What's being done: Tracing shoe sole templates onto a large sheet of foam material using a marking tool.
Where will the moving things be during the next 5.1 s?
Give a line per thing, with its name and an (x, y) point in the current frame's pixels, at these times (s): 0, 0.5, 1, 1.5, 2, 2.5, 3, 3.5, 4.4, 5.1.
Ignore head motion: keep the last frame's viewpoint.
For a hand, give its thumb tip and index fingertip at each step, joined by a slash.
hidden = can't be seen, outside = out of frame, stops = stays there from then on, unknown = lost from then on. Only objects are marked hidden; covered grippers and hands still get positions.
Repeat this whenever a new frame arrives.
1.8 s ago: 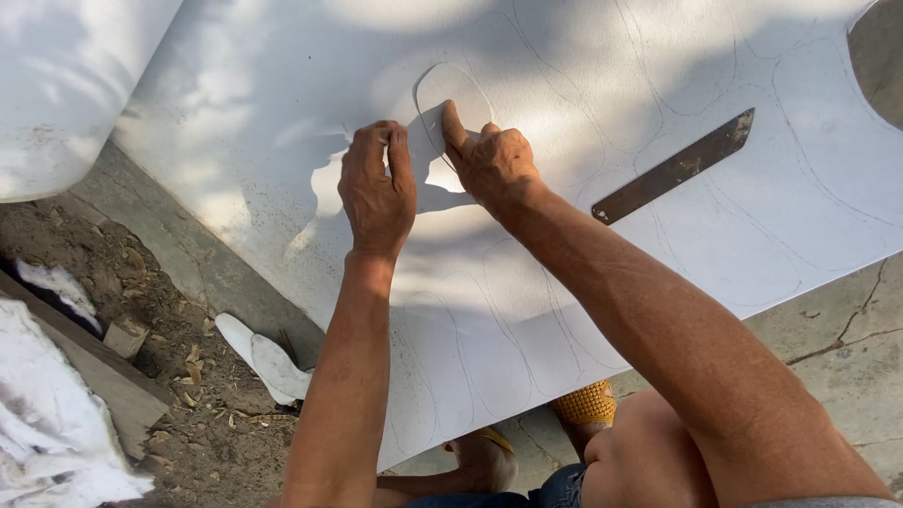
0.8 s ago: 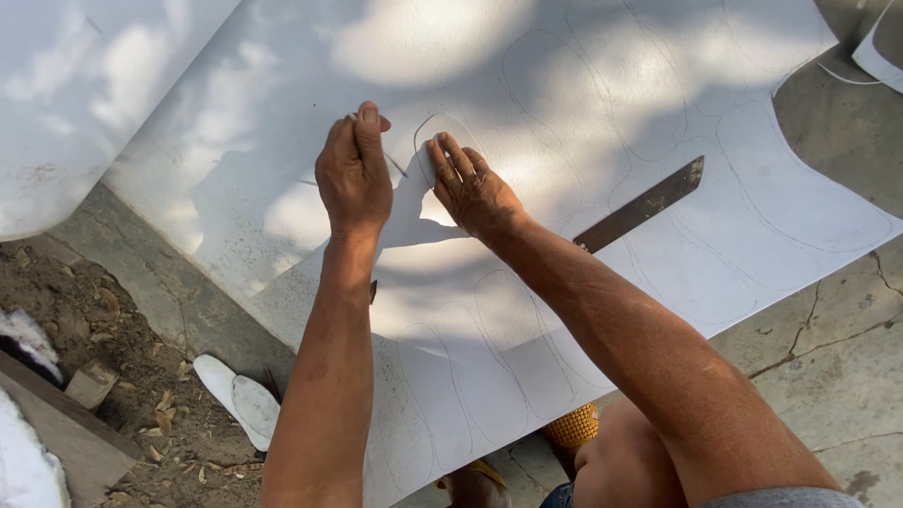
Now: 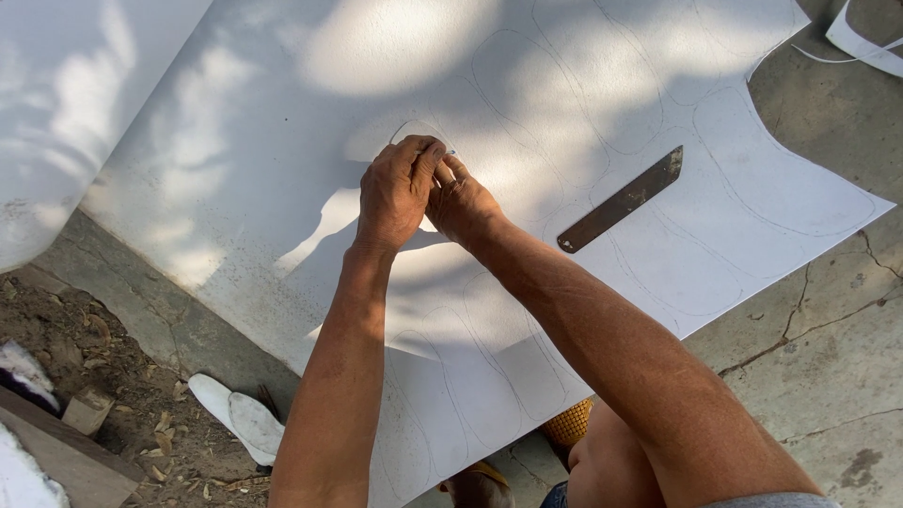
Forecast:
thin marking pen: (435, 151) (429, 141) (416, 128) (437, 146) (411, 123) (395, 124) (372, 147) (378, 181) (460, 160) (458, 164)
left hand: (441, 145)/(440, 150) (433, 133)/(432, 138) (419, 123)/(418, 127) (450, 138)/(446, 144) (410, 122)/(415, 125) (395, 126)/(400, 131) (385, 154)/(384, 154) (405, 191)/(398, 188) (468, 166)/(464, 165) (470, 181)/(466, 175)
right hand: (451, 213)/(429, 193) (450, 208)/(419, 185) (447, 210)/(411, 180) (452, 210)/(437, 195) (456, 209)/(407, 176) (439, 205)/(408, 175) (462, 209)/(416, 178) (464, 209)/(417, 178) (449, 222)/(428, 190) (443, 223)/(412, 181)

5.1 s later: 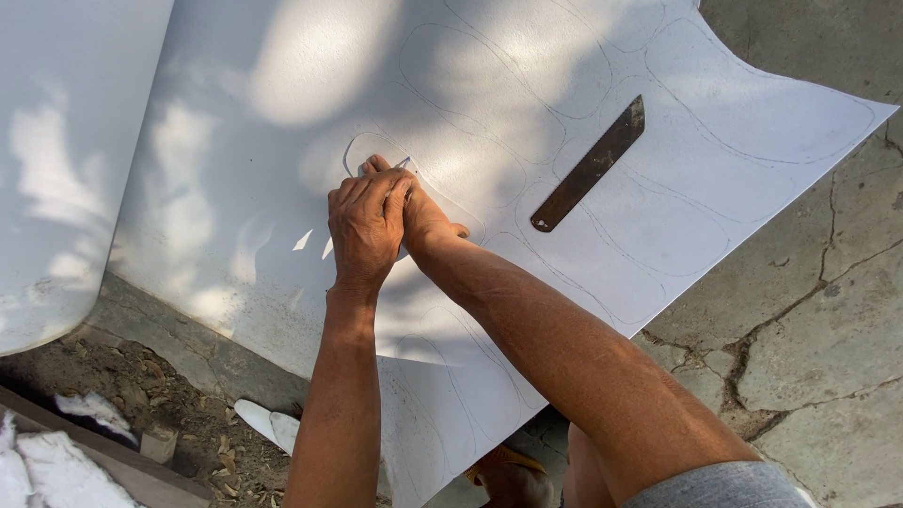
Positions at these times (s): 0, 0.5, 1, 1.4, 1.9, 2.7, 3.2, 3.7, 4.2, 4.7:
white shoe sole template: (404, 188) (395, 191) (398, 192) (407, 198) (419, 197) (413, 194) (414, 198) stops
thin marking pen: (394, 168) hidden hidden hidden hidden (468, 235) (468, 233) (464, 226) (431, 206) (412, 182)
left hand: (408, 182)/(406, 177) (288, 237)/(323, 245) (424, 241)/(410, 212) (422, 243)/(415, 215) (428, 229)/(421, 218) (478, 231)/(476, 236) (479, 227)/(477, 231) (473, 218)/(472, 226) (432, 199)/(433, 205) (422, 195)/(420, 186)
right hand: (410, 225)/(372, 191) (407, 208)/(380, 188) (427, 241)/(377, 185) (476, 252)/(463, 242) (499, 280)/(467, 245) (496, 283)/(475, 260) (490, 288)/(489, 287) (490, 283)/(470, 252) stops

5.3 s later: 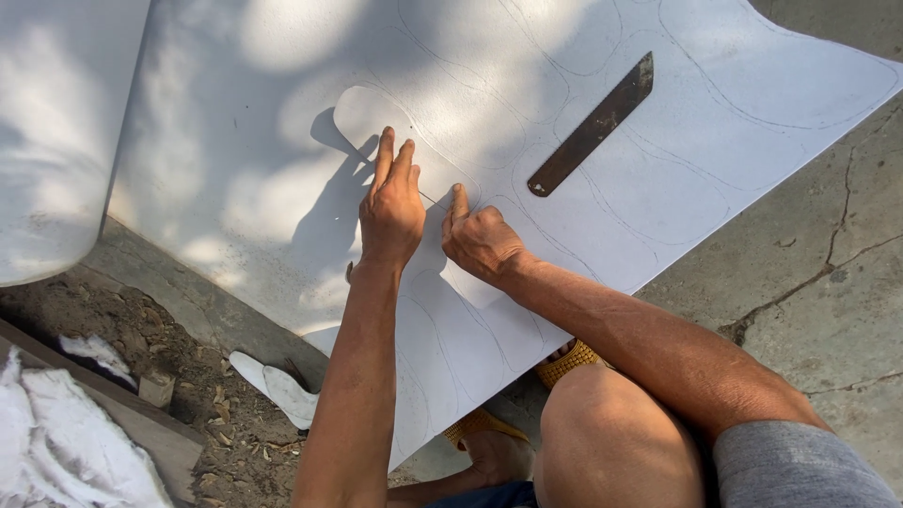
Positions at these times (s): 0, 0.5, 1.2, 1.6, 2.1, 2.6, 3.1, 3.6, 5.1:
white shoe sole template: (412, 155) (402, 148) (329, 152) (377, 192) (381, 200) (376, 203) (372, 199) stops
left hand: (415, 168)/(412, 149) (412, 178)/(409, 147) (286, 164)/(278, 161) (392, 249)/(391, 228) (414, 267)/(409, 231) (417, 259)/(392, 228) (414, 257)/(391, 220) stops
right hand: (471, 238)/(456, 210) (455, 211)/(439, 189) (460, 218)/(457, 186) (454, 211)/(447, 193) (457, 234)/(439, 203) (454, 234)/(429, 207) (450, 228)/(427, 207) stops

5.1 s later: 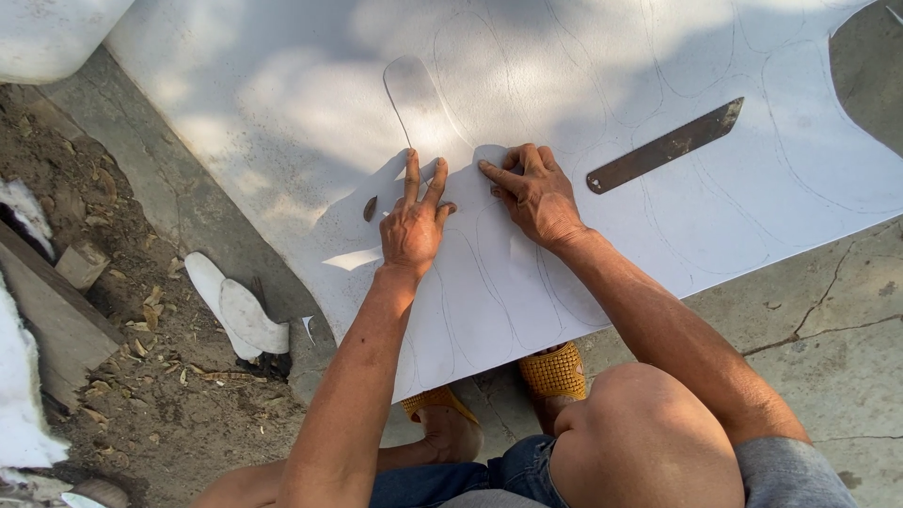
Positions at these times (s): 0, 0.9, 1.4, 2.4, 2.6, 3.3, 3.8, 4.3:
thin marking pen: hidden hidden (390, 168) (483, 192) (482, 194) (473, 165) (451, 134) (433, 117)
left hand: (449, 207)/(444, 163) (446, 207)/(443, 163) (423, 185)/(422, 175) (496, 191)/(496, 194) (496, 192)/(494, 194) (483, 164)/(481, 165) (457, 129)/(458, 130) (438, 112)/(440, 116)
right hand: (501, 187)/(483, 164) (501, 225)/(474, 205) (493, 234)/(461, 193) (486, 240)/(493, 242) (487, 240)/(492, 245) (488, 236)/(475, 213) (472, 227)/(454, 197) (461, 203)/(441, 172)

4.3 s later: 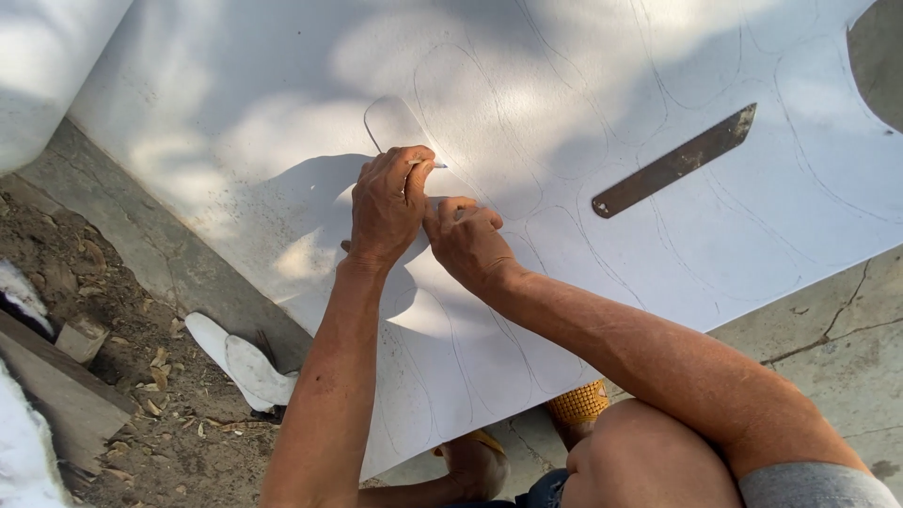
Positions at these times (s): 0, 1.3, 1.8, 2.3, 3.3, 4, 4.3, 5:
thin marking pen: (425, 164) (369, 94) (343, 104) (333, 133) (421, 242) (461, 272) (477, 276) (481, 271)
left hand: (430, 159)/(432, 160) (367, 92)/(376, 92) (339, 107)/(349, 104) (350, 142)/(353, 133) (420, 239)/(422, 227) (458, 272)/(465, 264) (469, 274)/(481, 266) (473, 263)/(486, 261)
right hand: (463, 238)/(438, 208) (464, 215)/(398, 156) (463, 208)/(391, 151) (467, 213)/(395, 152) (459, 200)/(394, 145) (460, 202)/(394, 146) (461, 201)/(395, 145) (467, 201)/(394, 146)

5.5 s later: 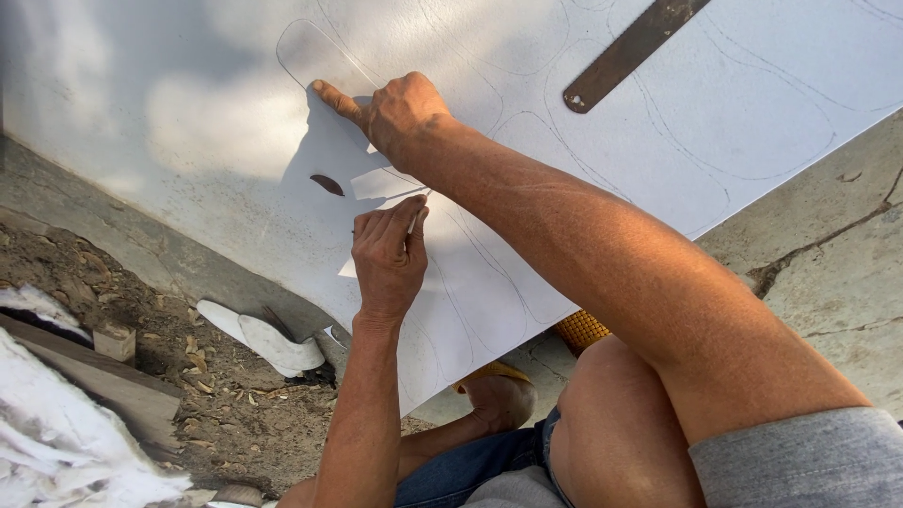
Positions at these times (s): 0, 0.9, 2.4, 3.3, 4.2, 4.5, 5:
white shoe sole template: (350, 99) (353, 104) (365, 112) (359, 105) (81, 256) (325, 168) (336, 173)
thin marking pen: (416, 216) (299, 121) (417, 144) (352, 132) hidden hidden hidden
left hand: (420, 211)/(423, 201) (296, 122)/(301, 116) (426, 145)/(424, 136) (386, 138)/(354, 138) (150, 267)/(166, 273) (319, 212)/(331, 185) (334, 224)/(336, 185)
right hand: (417, 135)/(319, 84) (415, 143)/(334, 93) (445, 195)/(447, 197) (473, 177)/(472, 144) (468, 181)/(463, 150) (460, 183)/(460, 153) (394, 198)/(420, 172)

